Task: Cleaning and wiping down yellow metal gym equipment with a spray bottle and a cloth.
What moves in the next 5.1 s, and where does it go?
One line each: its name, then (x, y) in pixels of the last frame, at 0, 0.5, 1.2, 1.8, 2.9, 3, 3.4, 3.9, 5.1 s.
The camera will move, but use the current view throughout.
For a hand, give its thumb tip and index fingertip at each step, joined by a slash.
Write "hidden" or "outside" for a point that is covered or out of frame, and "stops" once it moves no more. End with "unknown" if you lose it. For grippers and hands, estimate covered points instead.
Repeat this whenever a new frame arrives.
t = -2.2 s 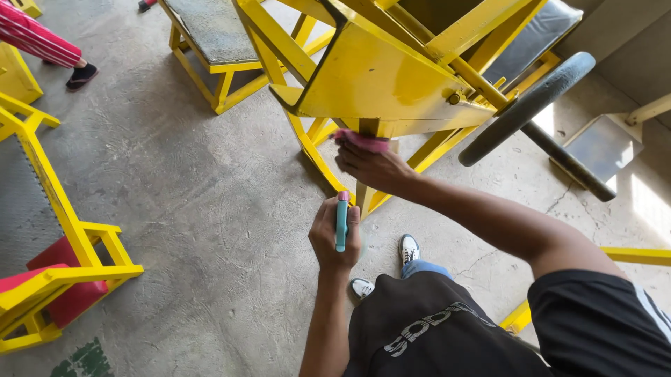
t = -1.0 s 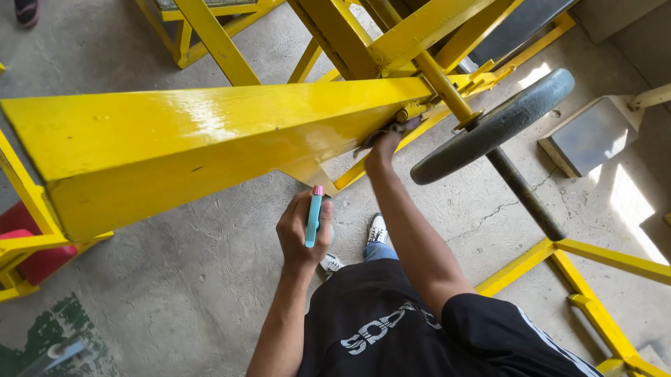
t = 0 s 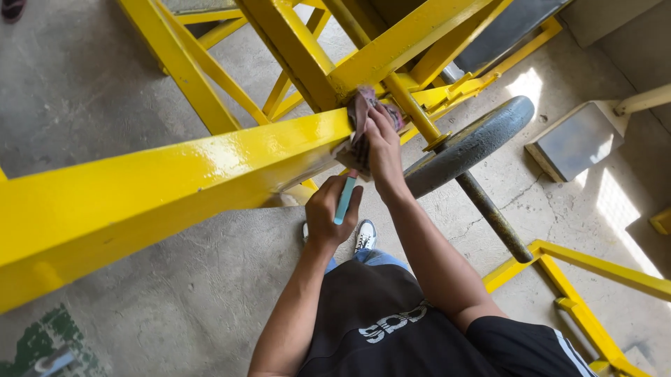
spray bottle with blue and pink nozzle: (344, 201) (326, 204) (296, 212) (260, 272) (155, 321) (153, 322) (162, 316) (203, 300) (274, 244)
pink patterned cloth: (363, 128) (370, 107) (368, 131) (325, 173) (262, 202) (260, 210) (248, 222) (272, 198) (314, 191)
left hand: (358, 186)/(353, 173) (342, 195)/(341, 182) (313, 205)/(315, 190) (269, 259)/(270, 254) (165, 314)/(172, 300) (162, 316)/(170, 303) (170, 311)/(177, 296) (205, 291)/(209, 279) (274, 237)/(276, 235)
right hand: (373, 120)/(370, 106) (379, 97)/(371, 95) (367, 138)/(383, 122) (321, 180)/(325, 169) (248, 204)/(276, 194) (252, 218)/(271, 202) (247, 239)/(222, 227) (275, 209)/(249, 199) (311, 197)/(304, 191)

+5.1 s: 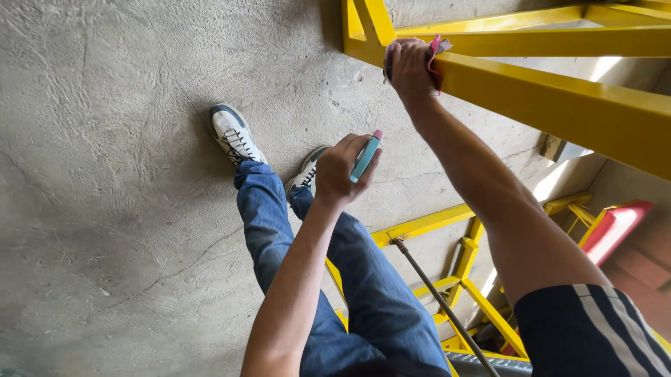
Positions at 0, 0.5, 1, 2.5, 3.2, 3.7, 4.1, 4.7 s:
spray bottle with blue and pink nozzle: (365, 159) (341, 121) (351, 40) outside outside outside outside outside
pink patterned cloth: (421, 54) (391, 45) outside (380, 6) outside (359, 28) outside outside
left hand: (377, 149)/(373, 141) (355, 109)/(351, 102) (362, 35)/(349, 51) outside outside outside outside outside
right hand: (405, 61)/(401, 40) (378, 73)/(384, 34) (439, 6)/outside (358, 4)/outside (350, 9)/(353, 9) (348, 50)/(349, 36) outside outside

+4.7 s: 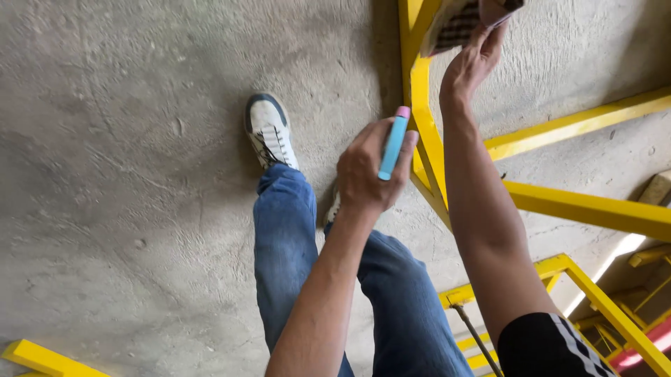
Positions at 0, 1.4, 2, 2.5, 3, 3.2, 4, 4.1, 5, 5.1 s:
spray bottle with blue and pink nozzle: (392, 148) (403, 62) (386, 42) (364, 16) (350, 25) (337, 64) (528, 360) outside hidden hidden
pink patterned cloth: (469, 23) (424, 81) outside (440, 9) outside outside outside outside hidden hidden
left hand: (409, 131)/(400, 123) (430, 35)/(417, 43) (410, 9)/(404, 25) outside outside outside outside unknown
right hand: (482, 25)/(495, 8) (409, 91)/(437, 78) (424, 4)/outside (421, 39)/(423, 4) outside outside outside outside unknown

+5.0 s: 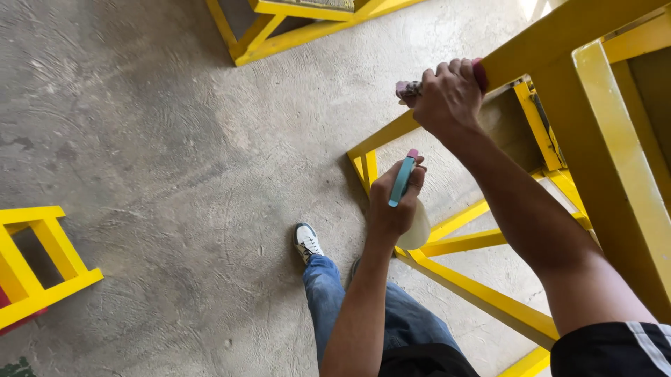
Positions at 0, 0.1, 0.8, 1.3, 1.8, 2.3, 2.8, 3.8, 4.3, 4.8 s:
spray bottle with blue and pink nozzle: (407, 199) (407, 201) (435, 179) (482, 181) (555, 182) (595, 205) outside outside outside outside
pink patterned cloth: (440, 84) (444, 80) (551, 34) (666, 203) (606, 93) (639, 200) outside outside outside outside
left hand: (419, 168)/(421, 160) (421, 167)/(423, 160) (466, 134)/(463, 112) (528, 137)/(523, 130) (619, 145)/(607, 136) (658, 173)/(627, 174) outside outside outside outside
right hand: (409, 98)/(431, 89) (411, 91)/(436, 87) (515, 72)/(517, 51) (602, 229)/(667, 187) (580, 100)/(609, 91) outside/(624, 215) (661, 234)/outside outside outside outside

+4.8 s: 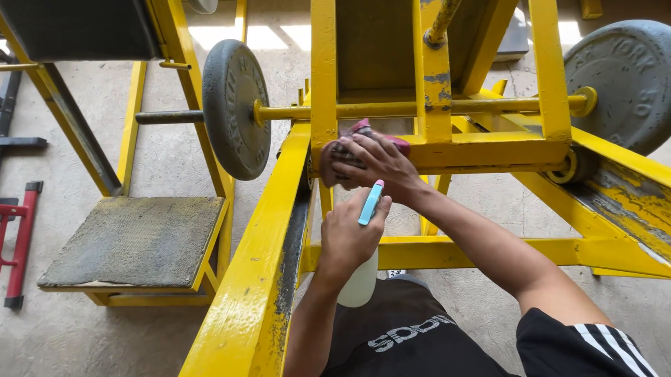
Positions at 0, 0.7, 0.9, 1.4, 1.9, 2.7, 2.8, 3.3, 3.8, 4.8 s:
spray bottle with blue and pink nozzle: (361, 251) (410, 231) (434, 223) (498, 196) (485, 196) (414, 202) (411, 202) (408, 195) (393, 194) (365, 212)
pink patterned cloth: (359, 155) (472, 137) (528, 133) (540, 109) (544, 153) (431, 96) (430, 93) (441, 129) (439, 131) (337, 130)
left hand: (387, 199)/(377, 205) (449, 185)/(439, 181) (478, 179)/(461, 182) (550, 154)/(529, 159) (530, 151)/(512, 158) (440, 144)/(430, 152) (438, 146)/(428, 156) (433, 141)/(424, 144) (410, 141)/(403, 146) (358, 158)/(347, 147)
right hand: (349, 176)/(333, 162) (450, 152)/(462, 129) (508, 155)/(514, 129) (512, 114)/(530, 86) (512, 166)/(528, 135) (423, 100)/(425, 68) (423, 97)/(424, 67) (425, 136)/(425, 98) (413, 146)/(418, 122) (326, 159)/(309, 127)

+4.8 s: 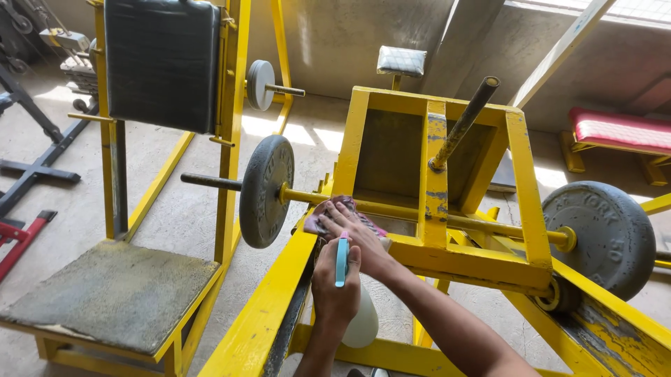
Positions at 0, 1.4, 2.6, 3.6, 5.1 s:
spray bottle with blue and pink nozzle: (352, 295) (405, 354) outside outside outside
pink patterned cloth: (342, 220) (447, 259) outside outside (669, 153)
left hand: (355, 245)/(347, 235) (414, 298)/(413, 289) outside outside outside
right hand: (327, 242)/(319, 213) (440, 281)/(414, 261) outside outside (670, 155)/(665, 138)

